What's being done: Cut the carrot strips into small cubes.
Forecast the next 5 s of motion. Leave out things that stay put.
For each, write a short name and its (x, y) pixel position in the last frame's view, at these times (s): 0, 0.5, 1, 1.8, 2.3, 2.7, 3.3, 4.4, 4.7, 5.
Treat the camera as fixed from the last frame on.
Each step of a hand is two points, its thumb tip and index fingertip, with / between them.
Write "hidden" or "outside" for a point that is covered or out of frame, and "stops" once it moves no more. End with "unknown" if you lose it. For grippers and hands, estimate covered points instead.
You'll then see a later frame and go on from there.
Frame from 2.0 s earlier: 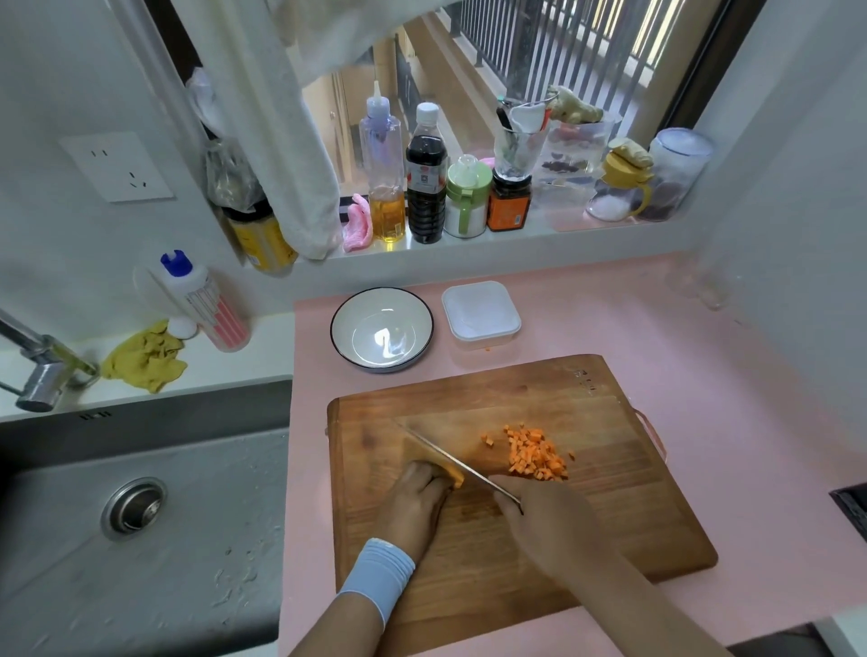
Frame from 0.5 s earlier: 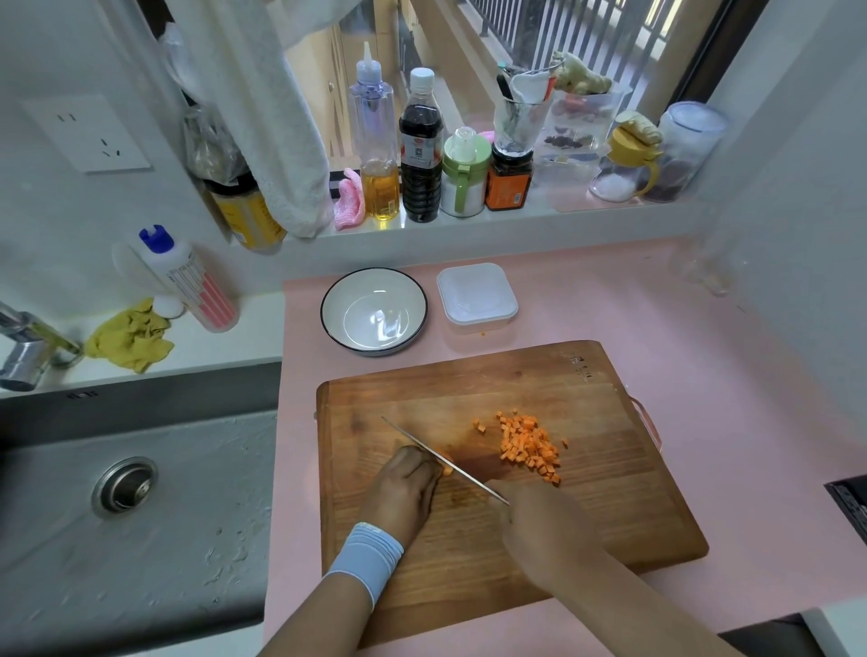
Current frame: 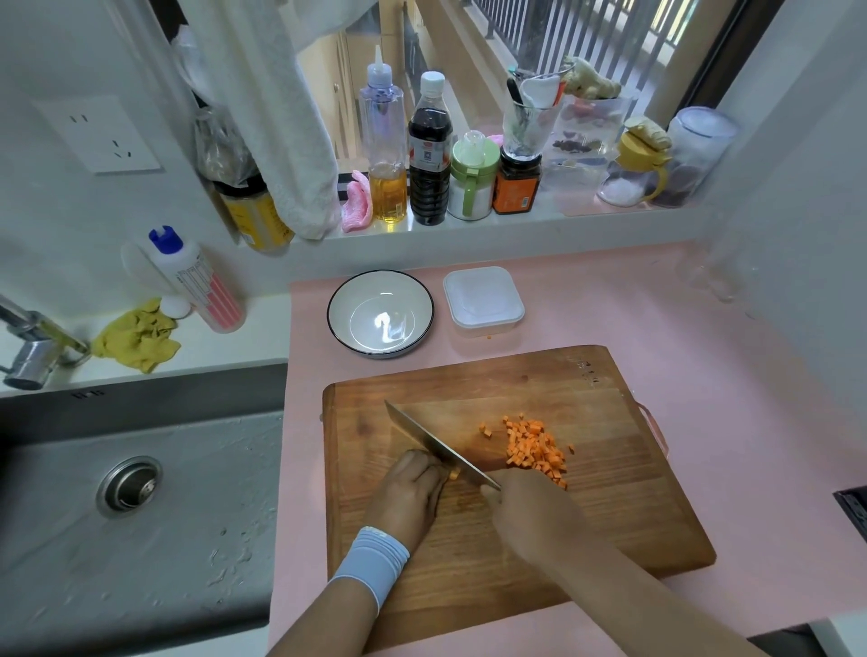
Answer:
steel cleaver with dark handle: (444, 450) (452, 463) (443, 453) (456, 465) (441, 451) (463, 473) (479, 439) (470, 449) (486, 434) (481, 450)
left hand: (441, 476)/(447, 472) (442, 473)/(445, 475) (444, 470)/(445, 474) (442, 474)/(443, 476) (439, 476)/(441, 475) (439, 477)/(444, 474) (446, 465)/(449, 442) (373, 421)/(376, 419) (433, 455)/(440, 449) (454, 478)/(448, 453)
right hand: (487, 485)/(479, 504) (496, 502)/(493, 526) (485, 489)/(485, 514) (495, 503)/(511, 534) (478, 490)/(483, 514) (505, 511)/(522, 540) (521, 468)/(533, 497) (529, 462)/(512, 453) (520, 469)/(520, 493) (514, 488)/(503, 504)

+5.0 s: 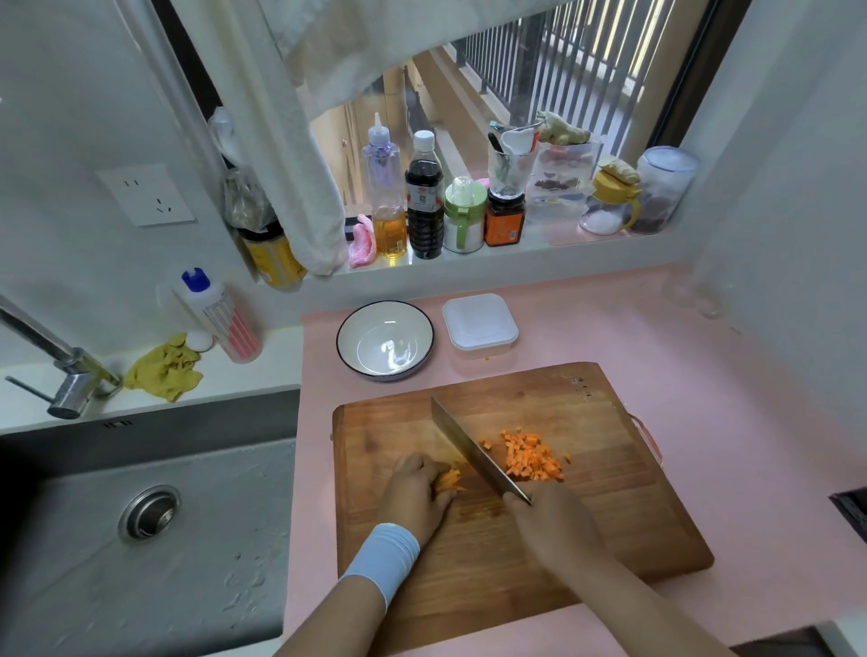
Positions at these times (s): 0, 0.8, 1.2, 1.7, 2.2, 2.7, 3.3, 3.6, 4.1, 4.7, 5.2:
steel cleaver with dark handle: (478, 456) (467, 465) (464, 472) (459, 468) (456, 475) (459, 480) (456, 470) (465, 482) (453, 482) (448, 486) (442, 472)
bunch of carrot strips: (448, 480) (444, 482) (439, 486) (439, 486) (447, 479) (447, 483) (443, 485) (444, 487) (440, 490) stops
left hand: (456, 487)/(450, 465) (453, 487)/(447, 474) (433, 499)/(437, 480) (426, 494)/(441, 479) (444, 495)/(445, 497) (443, 493)/(442, 498) (441, 500)/(439, 499) (440, 494)/(437, 503) (438, 497)/(435, 504) (441, 507)/(440, 502) (443, 505)/(443, 497)
right hand: (509, 491)/(500, 507) (497, 500)/(496, 529) (497, 506)/(497, 533) (494, 502)/(491, 529) (492, 509)/(482, 505) (494, 522)/(491, 532) (485, 510)/(486, 524) (498, 520)/(505, 545) (486, 523)/(487, 543) (482, 526)/(483, 545) (475, 510)/(472, 528)

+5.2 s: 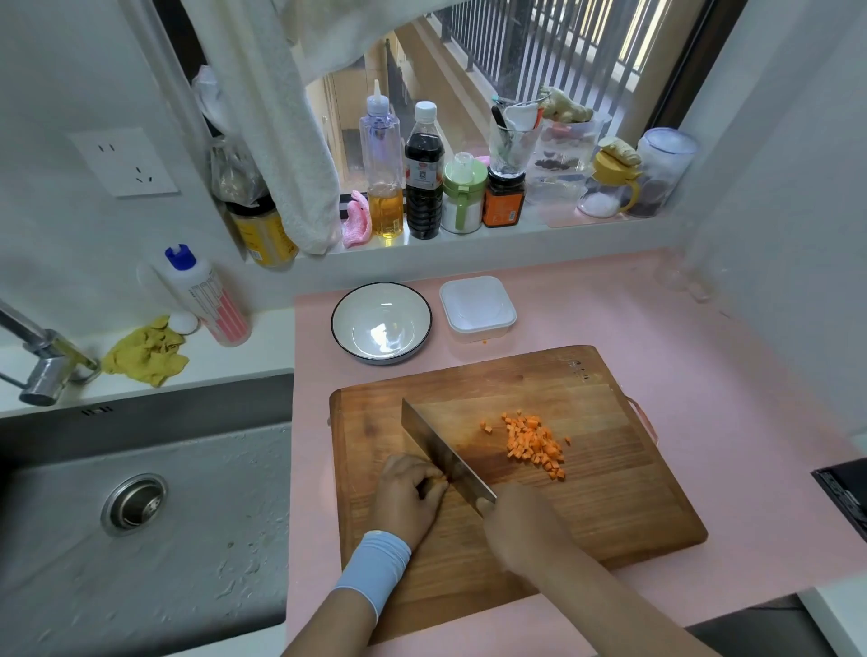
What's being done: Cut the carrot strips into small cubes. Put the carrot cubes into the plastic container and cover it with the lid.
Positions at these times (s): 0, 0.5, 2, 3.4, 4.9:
steel cleaver with dark handle: (447, 456) (444, 460) (507, 429) (592, 382) (547, 433)
bunch of carrot strips: (439, 478) (440, 473) (472, 454) stops
left hand: (446, 488)/(446, 481) (435, 487)/(436, 482) (450, 449)/(455, 430) (587, 466)/(563, 406) (462, 316)/(463, 299)
right hand: (482, 494)/(479, 511) (479, 496)/(475, 512) (557, 450)/(548, 458) (629, 406)/(625, 423) (483, 327)/(480, 301)

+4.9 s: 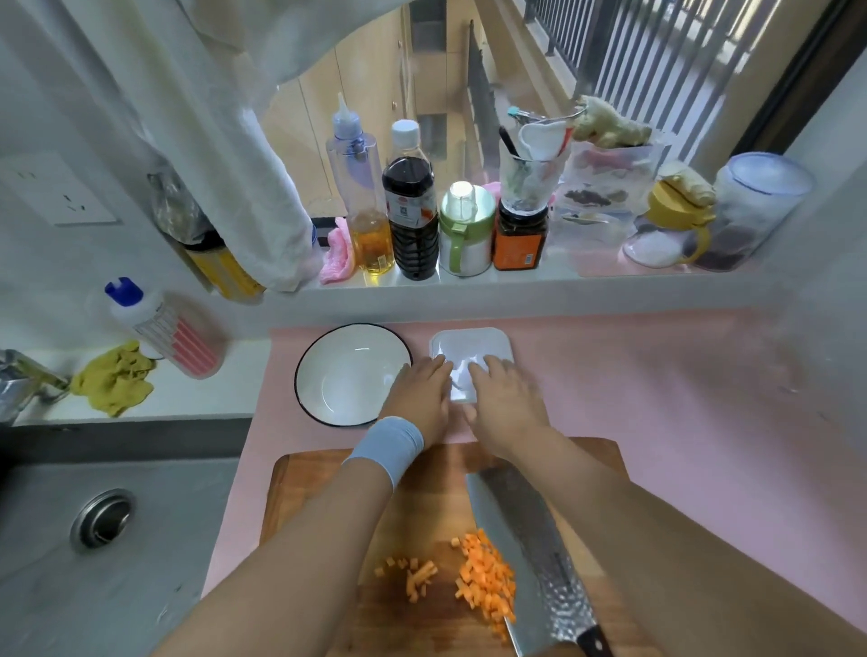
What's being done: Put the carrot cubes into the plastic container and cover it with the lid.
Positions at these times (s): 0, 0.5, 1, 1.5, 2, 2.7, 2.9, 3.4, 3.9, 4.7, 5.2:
steel cleaver with dark handle: (534, 566) (534, 566) (534, 566) (534, 566) (534, 566) (534, 566) (533, 555) (549, 554) (544, 574) (495, 506) (536, 397)
pile of diced carrot: (485, 578) (485, 578) (485, 578) (485, 578) (485, 578) (485, 578) (485, 578) (493, 578) (490, 580) (483, 521) (521, 401)
white square plastic lid: (471, 362) (471, 354) (489, 323) (582, 382) (585, 389) stops
left hand: (442, 386)/(451, 361) (427, 358)/(432, 330) (431, 379)/(436, 338) (477, 400)/(476, 373) (465, 401)/(468, 402) (397, 520)/(393, 484) (375, 581)/(336, 519) outside/(436, 513) (479, 591)/(422, 509) (516, 527)/(482, 450) (544, 399)/(536, 355)
right hand: (468, 403)/(472, 366) (446, 384)/(471, 379) (501, 367)/(499, 331) (555, 414)/(558, 390) (500, 415)/(496, 413) (576, 594)/(581, 576) outside/(592, 618) outside/(608, 647) outside (514, 599)/(518, 578) (532, 448)/(543, 445)

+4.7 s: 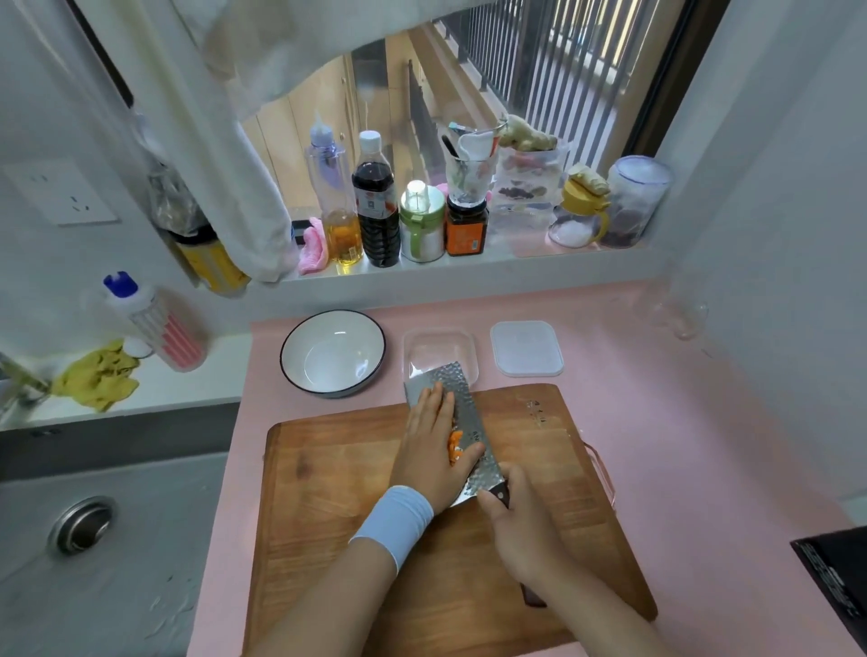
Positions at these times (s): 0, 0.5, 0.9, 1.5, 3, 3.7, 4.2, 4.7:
steel cleaver with dark handle: (463, 438) (489, 353) (488, 348) (501, 354) (476, 476) (429, 486) (481, 359) (458, 384)
pile of diced carrot: (454, 444) (477, 356) (460, 360) (437, 365) stops
left hand: (480, 440)/(448, 386) (494, 345)/(486, 316) (469, 342)/(472, 339) (419, 367)/(429, 362) (358, 442)/(368, 423) (428, 473)/(405, 425) (444, 355)/(444, 331) (383, 349)/(393, 343)
right hand: (482, 488)/(484, 473) (488, 383)/(496, 381) (488, 375)/(496, 371) (510, 388)/(518, 384) (504, 520)/(507, 509) (442, 532)/(447, 522) (491, 389)/(501, 392) (503, 426)/(494, 406)

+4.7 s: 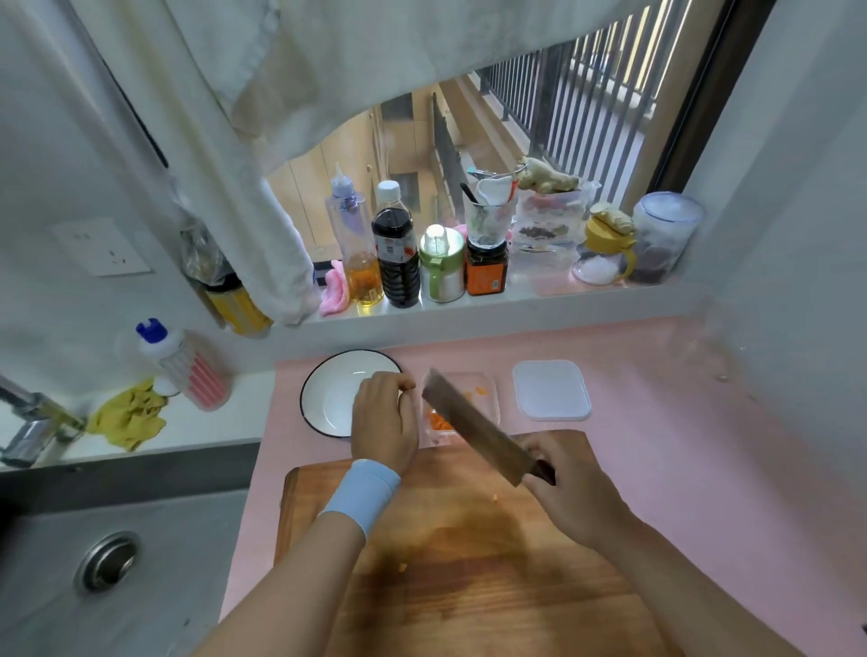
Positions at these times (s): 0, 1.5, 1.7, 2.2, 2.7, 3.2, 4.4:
steel cleaver with dark handle: (478, 431) (452, 532) stops
white square plastic lid: (550, 389) (548, 383) (546, 382) (479, 342) (444, 395) (449, 374) (458, 384)
left hand: (400, 397)/(411, 390) (480, 405)/(477, 365) (473, 384)/(469, 354) (442, 340)/(447, 333) (427, 353)/(430, 342) (422, 348)/(431, 342) (453, 375)/(446, 346)
right hand: (525, 481)/(516, 459) (514, 409)/(532, 376) (516, 400)/(525, 373) (493, 381)/(470, 352) (466, 401)/(446, 339) (463, 410)/(443, 346) (462, 373)/(458, 348)

